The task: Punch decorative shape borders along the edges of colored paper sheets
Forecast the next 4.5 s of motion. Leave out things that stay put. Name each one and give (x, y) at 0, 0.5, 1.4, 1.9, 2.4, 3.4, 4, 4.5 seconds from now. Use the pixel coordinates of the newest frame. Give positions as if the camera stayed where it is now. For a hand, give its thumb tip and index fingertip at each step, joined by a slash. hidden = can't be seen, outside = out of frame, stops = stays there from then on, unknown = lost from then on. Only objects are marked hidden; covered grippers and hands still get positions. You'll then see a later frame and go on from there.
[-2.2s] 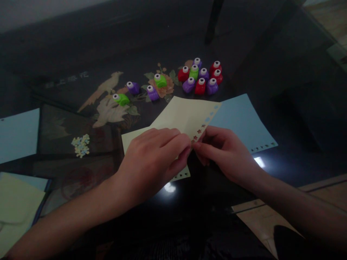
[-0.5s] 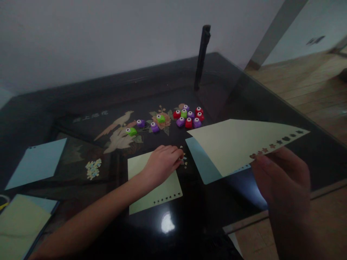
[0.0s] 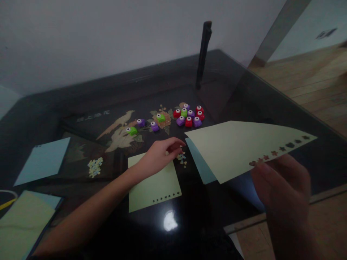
pale green punched paper sheet: (239, 147) (222, 146) (216, 154) (215, 154) (216, 154) (214, 151) stops
left hand: (180, 149)/(185, 149) (190, 138)/(193, 129) (192, 142)/(194, 137) (192, 142)/(194, 137) (192, 142)/(194, 137) (184, 133)/(188, 130) (139, 166)/(138, 147) (145, 171)/(144, 153)

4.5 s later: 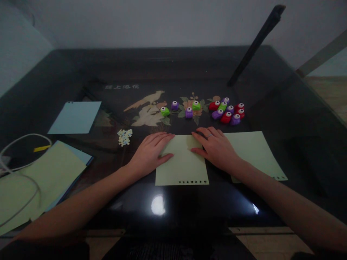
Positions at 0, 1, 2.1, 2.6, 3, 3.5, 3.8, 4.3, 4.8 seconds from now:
pale green punched paper sheet: (181, 159) (182, 159) (183, 161) (183, 160) (182, 160) (180, 157) (180, 150) (187, 135) (196, 132)
left hand: (172, 154)/(174, 136) (170, 151)/(170, 133) (167, 149)/(169, 134) (168, 147)/(169, 135) (166, 144)/(167, 138) (164, 137)/(161, 136) (163, 131)/(159, 131) (168, 136)/(168, 137) (174, 134)/(173, 136)
right hand: (192, 148)/(193, 133) (193, 146)/(191, 134) (200, 140)/(192, 134) (199, 137)/(194, 135) (199, 137)/(194, 138) (197, 138)/(195, 136) (193, 152)/(190, 149) (200, 140)/(197, 137) (205, 141)/(202, 139)

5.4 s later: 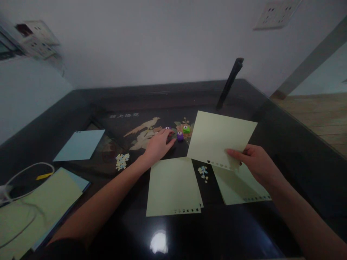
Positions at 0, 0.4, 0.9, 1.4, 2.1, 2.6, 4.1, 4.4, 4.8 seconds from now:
pale green punched paper sheet: (220, 140) (224, 139) (236, 132) (238, 133) (244, 132) (240, 140) (234, 138) stops
purple craft punch: (180, 136) (180, 136) (192, 146) (201, 165) stops
left hand: (174, 139)/(174, 134) (182, 140)/(179, 135) (196, 149)/(193, 144) (208, 174)/(205, 164) (208, 173)/(202, 167) (207, 172)/(200, 168) (207, 170)/(200, 169) stops
right hand: (225, 151)/(225, 153) (229, 150)/(229, 151) (238, 149)/(238, 150) (235, 155)/(237, 153) (233, 159)/(234, 159) (232, 161)/(230, 163) (228, 162)/(227, 163) stops

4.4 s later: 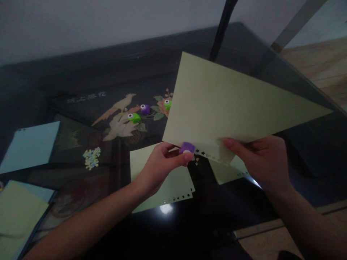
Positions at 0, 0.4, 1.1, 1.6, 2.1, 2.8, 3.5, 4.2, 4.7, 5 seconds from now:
pale green punched paper sheet: (230, 108) (232, 106) (232, 105) (232, 103) (234, 102) (232, 100) (229, 109) (232, 106) (243, 96) (243, 96)
purple craft punch: (187, 149) (187, 149) (187, 148) (186, 149) (188, 149) (188, 150) (191, 150) (194, 152) (191, 158) (191, 160)
left hand: (196, 154)/(188, 153) (195, 154)/(187, 153) (195, 154)/(187, 152) (196, 156)/(185, 156) (198, 157)/(191, 153) (196, 157)/(189, 156) (199, 155)/(195, 155) (201, 158)/(195, 152) (196, 169)/(199, 148) (190, 166)/(198, 151)
right hand: (222, 140)/(220, 141) (222, 141)/(221, 143) (222, 141)/(221, 143) (222, 142)/(221, 144) (223, 143)/(223, 144) (225, 144)/(222, 145) (225, 143)/(224, 141) (226, 138)/(227, 137) (232, 134)/(233, 131) (233, 135)/(235, 132)

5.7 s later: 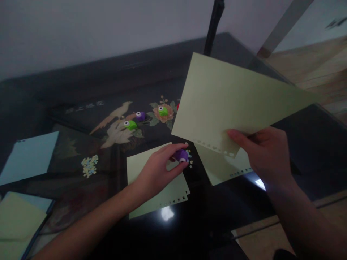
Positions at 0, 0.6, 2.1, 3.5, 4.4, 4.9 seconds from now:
pale green punched paper sheet: (232, 103) (262, 113) (241, 136) (224, 152) stops
purple craft punch: (182, 155) (174, 124) (188, 119) stops
left hand: (185, 162)/(188, 148) (177, 128)/(180, 121) (188, 123)/(191, 117) (194, 138)/(196, 132) stops
right hand: (225, 132)/(227, 130) (264, 132)/(265, 133) (256, 142)/(250, 138) (241, 148)/(241, 136) (242, 147)/(240, 140) (247, 145)/(243, 140)

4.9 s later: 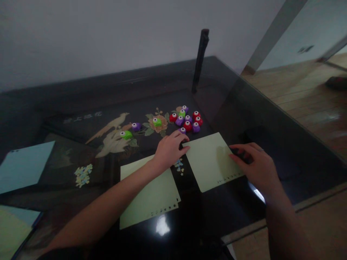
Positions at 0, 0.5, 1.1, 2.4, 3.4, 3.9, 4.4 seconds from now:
pale green punched paper sheet: (149, 192) (149, 192) (149, 192) (147, 187) (131, 166) (141, 183) (144, 181)
left hand: (187, 146)/(188, 142) (141, 140)/(146, 137) (132, 170)/(130, 161) (134, 179)/(134, 165) (120, 167)/(126, 176) (123, 165)/(126, 154) (126, 163)/(126, 158)
right hand: (232, 153)/(230, 148) (229, 154)/(228, 151) (165, 159)/(162, 150) (166, 165)/(160, 155) (153, 144)/(154, 141) (157, 156)/(158, 153) (160, 151)/(157, 150)

